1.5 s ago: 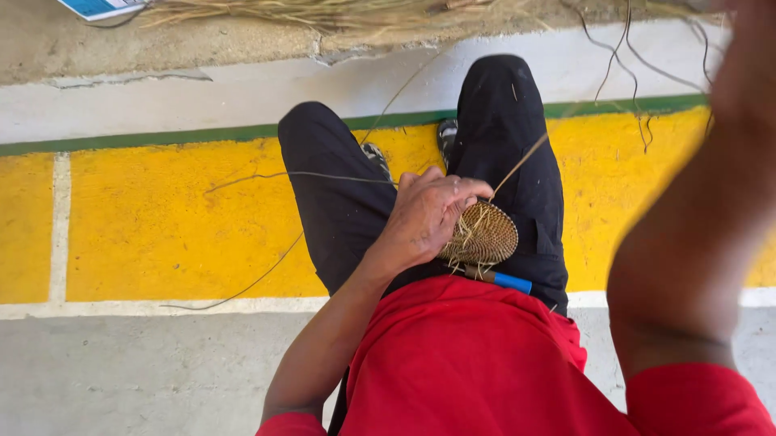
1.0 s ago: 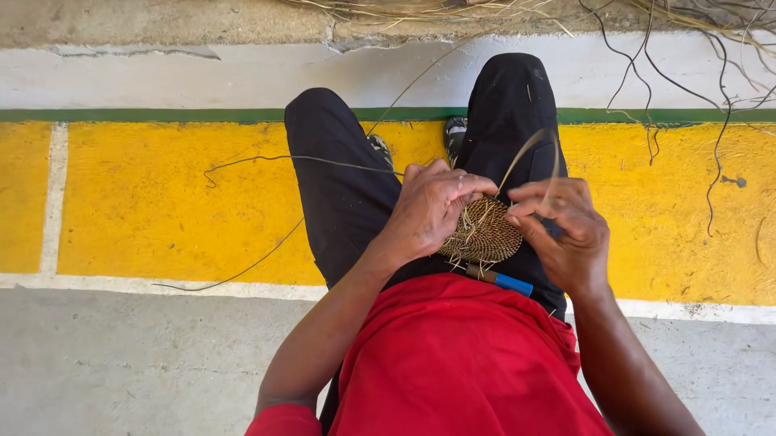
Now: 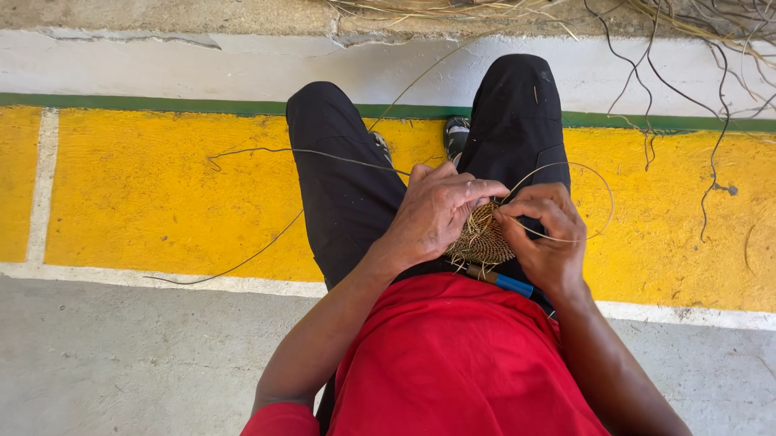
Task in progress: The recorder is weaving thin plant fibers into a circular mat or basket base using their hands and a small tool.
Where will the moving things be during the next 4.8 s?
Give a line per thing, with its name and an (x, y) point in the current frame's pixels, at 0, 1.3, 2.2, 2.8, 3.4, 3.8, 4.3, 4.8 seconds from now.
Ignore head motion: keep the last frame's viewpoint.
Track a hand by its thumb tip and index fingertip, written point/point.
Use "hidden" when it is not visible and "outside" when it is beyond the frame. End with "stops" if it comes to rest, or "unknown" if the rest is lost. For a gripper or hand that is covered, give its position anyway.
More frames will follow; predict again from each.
round woven fiber mat: (483, 236) (489, 233) (487, 228) (484, 231) (480, 236) (455, 253) (450, 258) (459, 254)
pale weaving fiber strand: (599, 177) (512, 155) (570, 128) (577, 146) (531, 255) (520, 332) (528, 341) (536, 331)
left hand: (472, 205)/(504, 190) (483, 199)/(494, 196) (483, 194)/(496, 187) (488, 195)/(498, 188) (476, 216)/(500, 202) (455, 276)/(456, 257) (474, 294)/(439, 273) (457, 271)/(456, 256)
right hand: (499, 216)/(507, 209) (557, 4)/(544, 9) (519, 209)/(527, 200) (506, 203)/(519, 197) (493, 225)/(504, 219) (489, 291)/(489, 272) (495, 302)/(494, 286) (503, 282)/(498, 270)

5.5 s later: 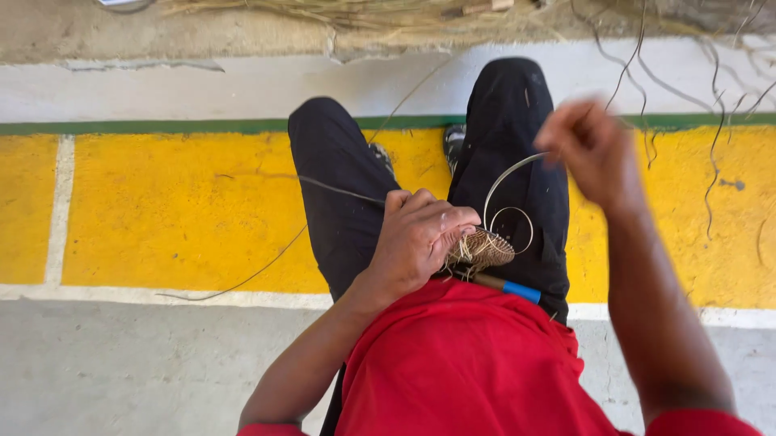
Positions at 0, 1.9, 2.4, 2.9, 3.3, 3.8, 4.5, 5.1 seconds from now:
pale weaving fiber strand: (509, 171) (523, 182) (524, 179) (574, 176) (574, 227) (528, 222) (506, 272) (495, 190)
left hand: (472, 232)/(477, 222) (469, 213)/(493, 214) (469, 206)/(495, 205) (471, 206)/(496, 204) (478, 207)/(499, 198) (467, 213)/(486, 207) (472, 216)/(497, 211) (473, 211)/(495, 208)
right hand: (539, 151)/(541, 152) (747, 67)/(717, 66) (506, 225)/(511, 220) (500, 219)/(506, 216) (493, 228)/(493, 213) (486, 166)/(520, 182) (495, 200)/(488, 198) (496, 154)/(496, 170)

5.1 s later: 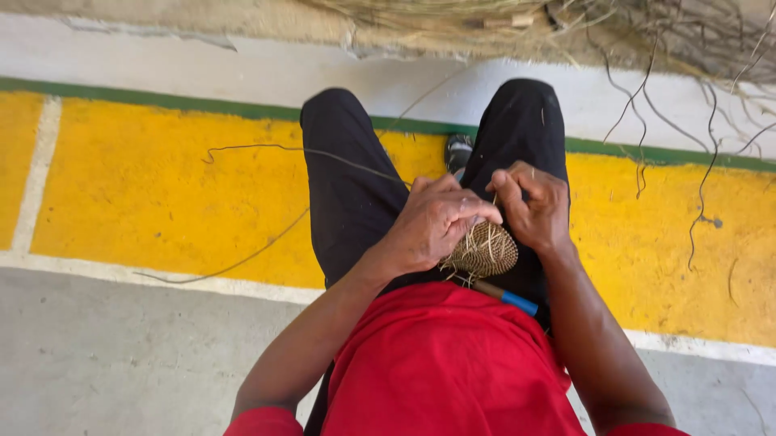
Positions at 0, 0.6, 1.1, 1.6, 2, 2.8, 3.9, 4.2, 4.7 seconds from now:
round woven fiber mat: (481, 247) (477, 248) (475, 242) (475, 243) (475, 244) (476, 253) (477, 253) (481, 255) (477, 272)
pale weaving fiber strand: (495, 201) (522, 151) (543, 170) (560, 182) (508, 277) (485, 286) (480, 177) (479, 178) (524, 199)
left hand: (474, 219)/(496, 218) (475, 213)/(486, 206) (462, 215)/(485, 207) (468, 213)/(488, 203) (467, 216)/(488, 208) (468, 223)/(490, 220) (469, 224)/(483, 223) (469, 232)/(485, 227) (464, 285)/(468, 260)
right hand: (500, 166)/(498, 182) (603, 48)/(580, 73) (497, 228)/(505, 222) (493, 224)/(501, 218) (494, 240)/(491, 223) (514, 182)/(511, 181) (495, 100)/(510, 131) (497, 96)/(513, 128) (477, 292)/(480, 271)

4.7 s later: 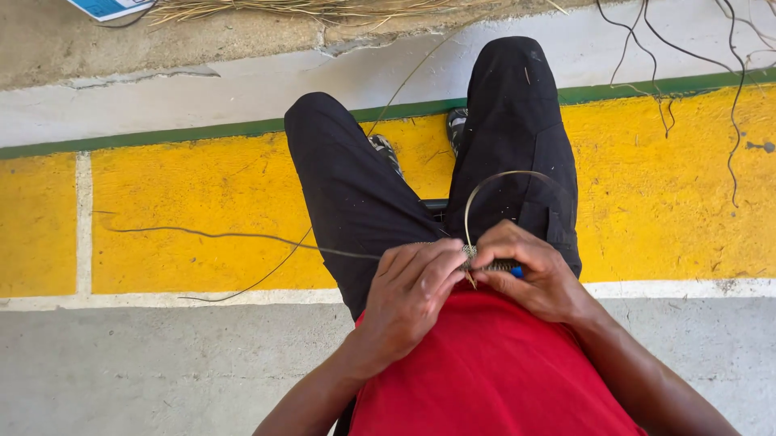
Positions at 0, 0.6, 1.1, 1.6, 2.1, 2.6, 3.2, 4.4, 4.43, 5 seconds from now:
round woven fiber mat: (473, 259) (453, 260) (441, 254) (446, 254) (474, 242) (479, 227) (478, 225) (477, 236) stops
pale weaving fiber strand: (515, 172) (512, 181) (536, 178) (523, 173) (519, 155) (600, 194) (550, 146) (518, 267) (520, 270) (487, 201)
left hand: (460, 275)/(458, 251) (424, 275)/(414, 257) (455, 278)/(410, 275) (459, 271)/(418, 261) (455, 224)/(467, 219) (448, 206)/(493, 187) (451, 200)/(492, 185) (455, 212)/(493, 202) (454, 211)/(493, 201) (476, 199)/(481, 197)
right hand: (479, 277)/(478, 256) (496, 294)/(489, 284) (494, 283)/(490, 274) (486, 277)/(482, 266) (489, 196)/(487, 216) (621, 225)/(603, 216) (509, 203)/(519, 198) (495, 198)/(490, 195) (494, 198)/(491, 194) (497, 180)/(486, 177)

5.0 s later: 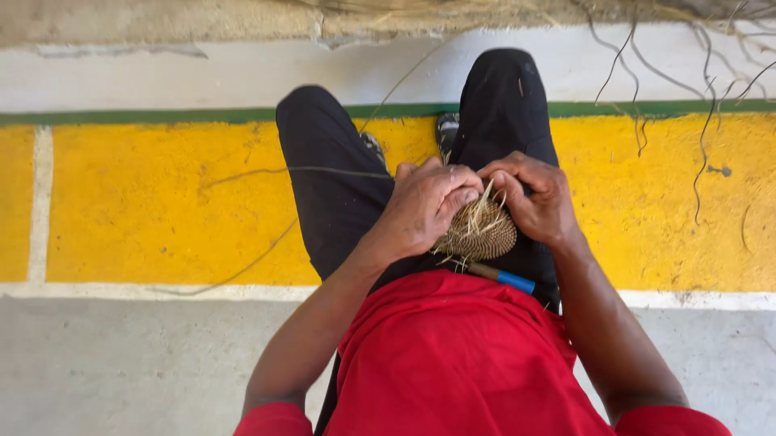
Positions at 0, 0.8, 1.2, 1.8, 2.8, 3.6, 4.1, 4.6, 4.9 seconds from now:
round woven fiber mat: (478, 229) (473, 227) (476, 222) (463, 220) (467, 198) (472, 193) (462, 202) (469, 226) (476, 227)
blue-handled awl tool: (500, 276) (500, 276) (500, 276) (500, 276) (487, 266) (484, 266) (495, 261) stops
pale weaving fiber strand: (484, 197) (489, 147) (502, 144) (485, 139) (496, 154) (494, 167) (497, 101) (499, 155) (530, 134)
left hand: (475, 192)/(479, 192) (467, 192)/(475, 191) (463, 202)/(461, 195) (447, 203)/(443, 196) (458, 202)/(450, 192) (460, 211)/(457, 203) (451, 192)/(447, 184) (462, 198)/(467, 195) (467, 197)/(472, 195)
right hand: (494, 178)/(483, 175) (509, 51)/(527, 88) (510, 224)/(507, 211) (481, 226)/(485, 209) (470, 230)/(461, 220) (483, 227)/(456, 236) (477, 267)/(477, 241) (485, 175)/(483, 186) (517, 168)/(511, 191)

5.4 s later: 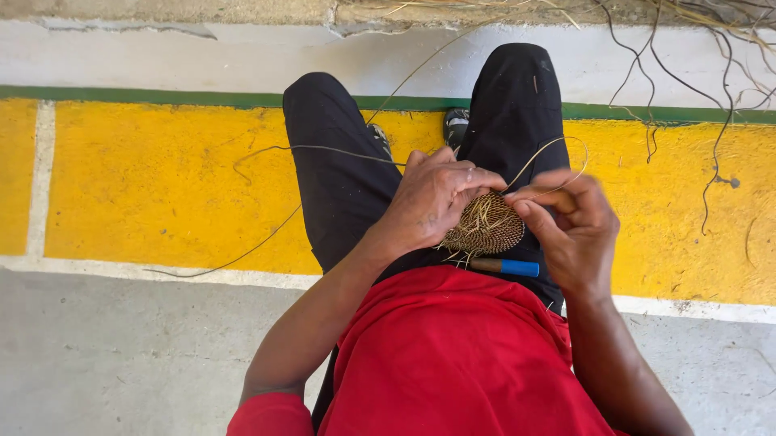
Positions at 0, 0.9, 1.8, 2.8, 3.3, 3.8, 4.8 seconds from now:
pale weaving fiber strand: (566, 138) (555, 161) (564, 173) (493, 180) (483, 162) (515, 181) (545, 147)
left hand: (478, 194)/(501, 185) (479, 193)/(503, 182) (479, 199)/(500, 185) (475, 210)/(493, 199) (480, 200)/(480, 202) (476, 195)/(485, 190) (478, 193)/(492, 184)
right hand: (523, 209)/(545, 191) (502, 200)/(510, 196) (496, 204)/(507, 200) (513, 152)/(505, 155) (486, 69)/(504, 112) (581, 195)/(559, 158) (515, 206)/(523, 201)

